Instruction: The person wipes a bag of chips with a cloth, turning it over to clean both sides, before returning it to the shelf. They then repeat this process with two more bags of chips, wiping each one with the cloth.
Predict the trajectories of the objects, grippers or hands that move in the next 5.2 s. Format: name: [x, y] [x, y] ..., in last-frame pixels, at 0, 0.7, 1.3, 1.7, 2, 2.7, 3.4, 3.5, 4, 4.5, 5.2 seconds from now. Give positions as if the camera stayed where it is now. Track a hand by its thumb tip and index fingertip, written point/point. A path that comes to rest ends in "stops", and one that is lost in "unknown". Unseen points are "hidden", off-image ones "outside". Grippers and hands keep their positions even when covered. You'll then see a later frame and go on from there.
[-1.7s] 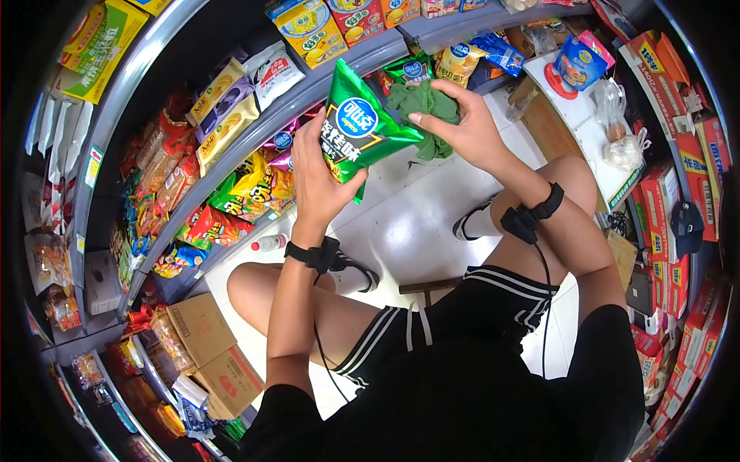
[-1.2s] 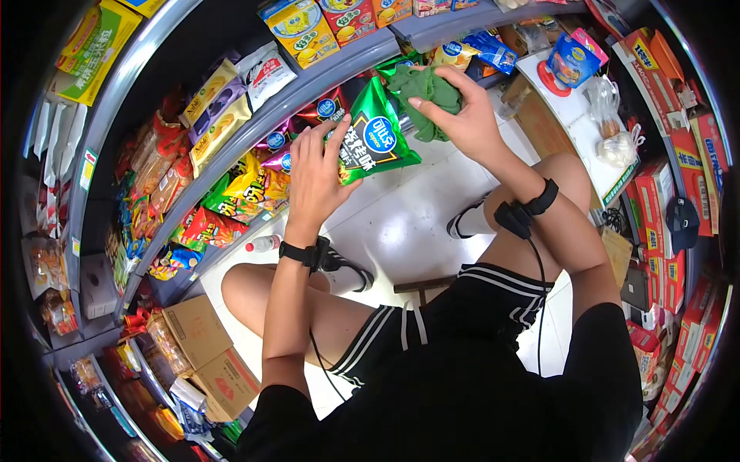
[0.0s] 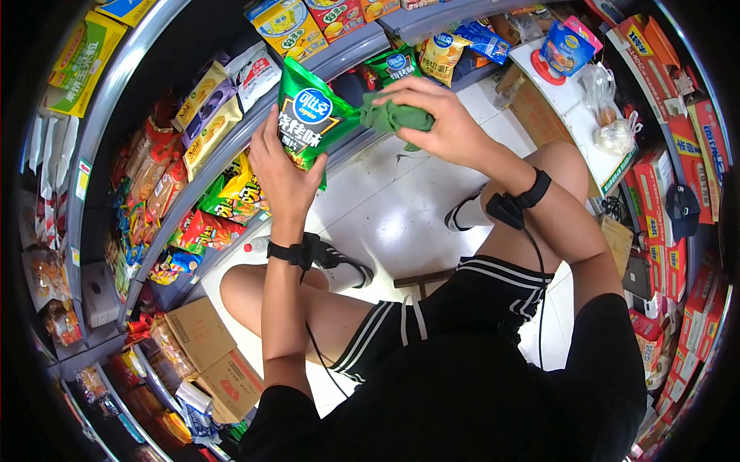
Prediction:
green chip bag: [310, 118] [323, 133] [331, 137] [340, 142] [349, 145] [309, 138] [316, 136] [322, 134] [360, 155] [351, 147] [368, 166]
green cloth: [395, 115] [394, 115] [373, 152] [372, 143] [380, 124] [379, 135] [398, 151] [398, 163] [404, 188] [410, 186] [427, 183]
left hand: [321, 154]/[277, 106] [314, 136]/[315, 124] [325, 138]/[321, 129] [340, 140]/[330, 131] [354, 145]/[335, 132] [285, 140]/[318, 117] [299, 140]/[320, 126] [310, 137]/[326, 125] [347, 147]/[342, 143] [326, 143]/[353, 138] [349, 156]/[362, 152]
right hand: [404, 129]/[384, 106] [393, 128]/[384, 103] [389, 170]/[354, 155] [391, 152]/[354, 144] [397, 136]/[360, 121] [393, 150]/[359, 131] [395, 159]/[386, 135] [395, 168]/[385, 138] [398, 199]/[377, 131] [401, 197]/[378, 127] [414, 195]/[380, 156]

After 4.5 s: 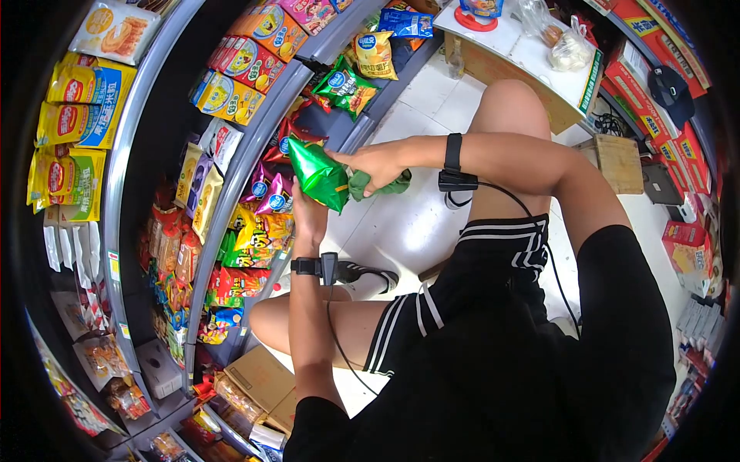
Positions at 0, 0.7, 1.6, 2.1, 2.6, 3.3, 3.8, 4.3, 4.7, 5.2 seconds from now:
green chip bag: [317, 171] [337, 181] [314, 171] [312, 146] [312, 152] [330, 158] [325, 146] [321, 133] [315, 131] [318, 127]
green cloth: [375, 184] [392, 175] [395, 173] [390, 182] [385, 192] stops
left hand: [293, 176]/[317, 163] [314, 179]/[328, 172] [323, 169]/[301, 168] [323, 148]/[298, 154] [322, 153]/[296, 164] [319, 155]/[306, 167] [313, 146]/[304, 160] [307, 143]/[302, 151] [300, 142]/[300, 148] [305, 138]/[305, 141]
right hand: [370, 197]/[328, 146] [384, 190]/[342, 169] [399, 182]/[371, 172] [399, 188]/[380, 182] [396, 193]/[383, 190] [399, 193]/[387, 189] stops

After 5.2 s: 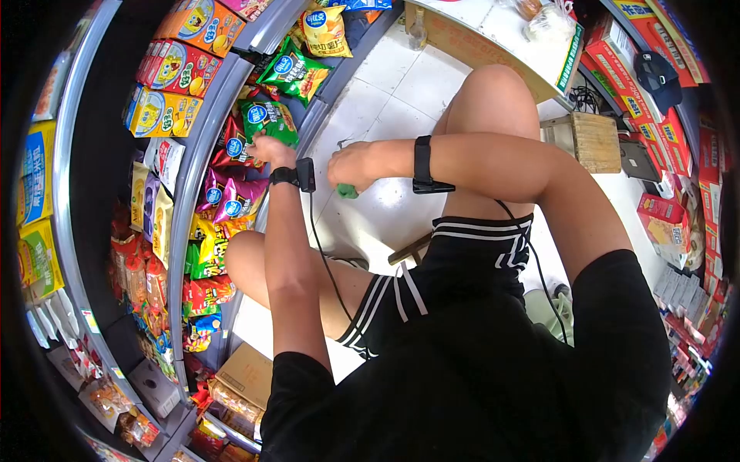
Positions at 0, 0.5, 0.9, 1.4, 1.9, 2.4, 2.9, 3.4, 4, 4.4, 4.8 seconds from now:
green chip bag: [267, 120] [260, 114] [255, 109] stops
green cloth: [348, 188] [343, 192] [347, 192] [359, 169] [371, 168] [360, 186] [347, 236] [295, 135] [276, 142] [276, 147] [268, 150]
green chip bag: [294, 72] [294, 72] [294, 72] [294, 72] [294, 75] [309, 92] [261, 193] [289, 174] [291, 172] [286, 174] [276, 171]
left hand: [254, 134]/[254, 136] [255, 120]/[255, 129] [247, 109]/[247, 118] [276, 96]/[275, 110] [316, 79]/[285, 103] [328, 104]/[313, 100] [281, 211]/[274, 200] [306, 186]/[299, 170] [306, 179]/[295, 161] [303, 180]/[291, 159] [297, 180]/[280, 159]
right hand: [364, 191]/[343, 188] [354, 190]/[344, 188] [353, 188]/[344, 186] [349, 193]/[337, 190] [346, 208]/[335, 204] [349, 235]/[336, 233] [348, 251]/[330, 246] [296, 148]/[271, 121] [288, 153]/[263, 126] [285, 164]/[261, 135] [290, 157]/[248, 135]

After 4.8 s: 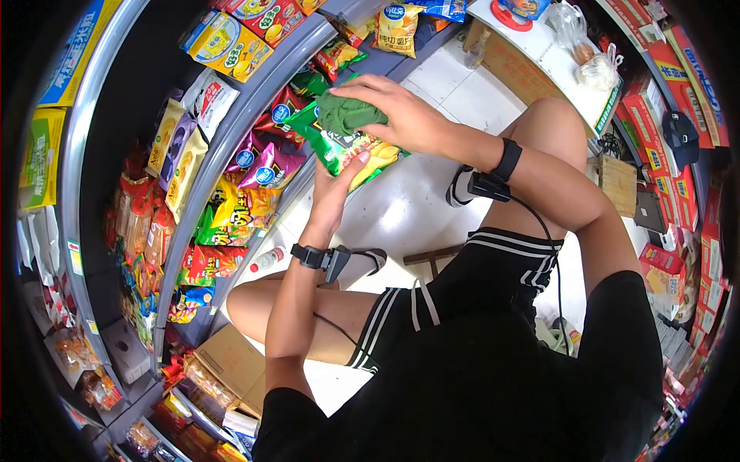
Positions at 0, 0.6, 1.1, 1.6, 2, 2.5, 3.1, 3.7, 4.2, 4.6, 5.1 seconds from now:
green cloth: [348, 114] [352, 103] [340, 142] [343, 120] [354, 96] [342, 129] [338, 119] [353, 91] [346, 105] [343, 115] [331, 159]
green chip bag: [346, 140] [344, 132] [336, 128] [356, 143] [360, 138] [346, 140] [340, 134] [336, 128] [304, 123] [288, 126] [288, 123]
left hand: [365, 155]/[346, 131] [372, 154]/[344, 128] [365, 155]/[330, 128] [380, 164]/[349, 130] [383, 167]/[351, 131] [373, 159]/[339, 131] [370, 155]/[336, 125] [364, 152]/[333, 125] [326, 140]/[311, 124] [295, 134]/[304, 126] [296, 137]/[301, 125]
right hand: [366, 129]/[333, 92] [369, 115]/[341, 81] [367, 149]/[323, 128] [367, 132]/[327, 106] [371, 111]/[345, 77] [362, 142]/[323, 118] [361, 133]/[326, 104] [369, 104]/[344, 72] [365, 120]/[335, 89] [364, 132]/[330, 103] [358, 168]/[314, 152]

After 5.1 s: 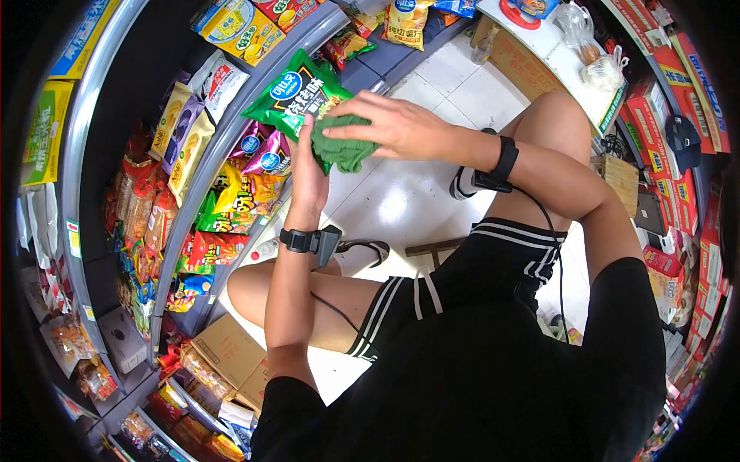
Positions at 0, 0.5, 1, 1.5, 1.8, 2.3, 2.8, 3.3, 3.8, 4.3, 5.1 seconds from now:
green cloth: [342, 142] [343, 140] [361, 84] [374, 61] [365, 80] [366, 95] [393, 95] [393, 114] [368, 110] [349, 145] [367, 75]
green chip bag: [299, 106] [297, 105] [310, 106] [335, 111] [321, 105] [303, 106] [322, 102] [329, 98] [311, 111] [307, 113] [345, 126]
left hand: [307, 120]/[311, 110] [301, 121]/[307, 110] [303, 119]/[312, 110] [323, 124]/[333, 116] [310, 121]/[326, 115] [294, 121]/[312, 113] [300, 123]/[323, 110] [305, 118]/[292, 104] [277, 123]/[311, 101] [280, 126]/[317, 104] [304, 120]/[345, 103]
right hand: [369, 153]/[326, 134] [371, 154]/[330, 134] [380, 101]/[353, 65] [387, 75]/[366, 38] [382, 92]/[357, 59] [387, 106]/[354, 78] [400, 101]/[380, 85] [377, 112]/[370, 101] [374, 121]/[358, 96] [370, 156]/[329, 147] [383, 87]/[357, 50]

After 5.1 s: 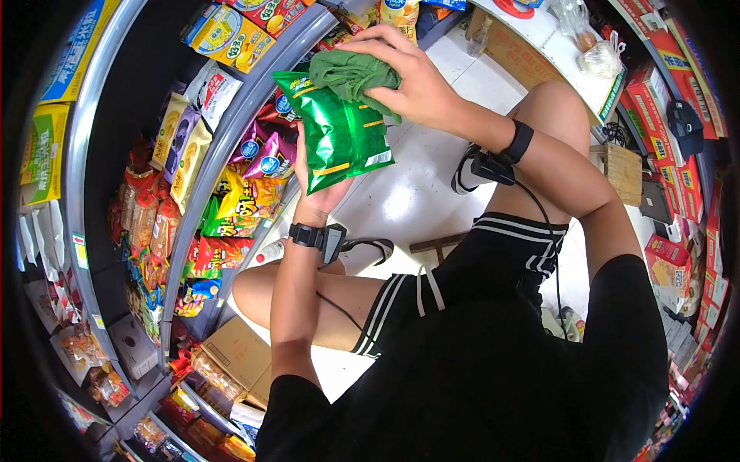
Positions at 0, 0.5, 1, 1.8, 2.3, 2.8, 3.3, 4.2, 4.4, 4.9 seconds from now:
green cloth: [353, 76] [341, 152] [340, 108] [344, 111] [347, 89] [345, 102] [344, 133] [360, 84] [356, 97] [360, 80]
green chip bag: [338, 127] [293, 115] [307, 120] [321, 118] [340, 132] [347, 131] [334, 124] [316, 118] [298, 121] [288, 119]
left hand: [296, 124]/[337, 105] [278, 136]/[312, 112] [270, 134]/[308, 108] [288, 125]/[318, 104] [305, 127]/[338, 111] [326, 132]/[331, 105] [362, 147]/[330, 113] [308, 125]/[309, 111] [286, 127]/[298, 114] [276, 126]/[286, 113]
right hand: [371, 86]/[341, 52] [363, 155]/[324, 143] [369, 112]/[326, 86] [368, 117]/[326, 93] [371, 102]/[332, 69] [372, 110]/[333, 79] [365, 140]/[322, 122] [366, 96]/[348, 65] [366, 110]/[343, 84] [375, 95]/[351, 65]

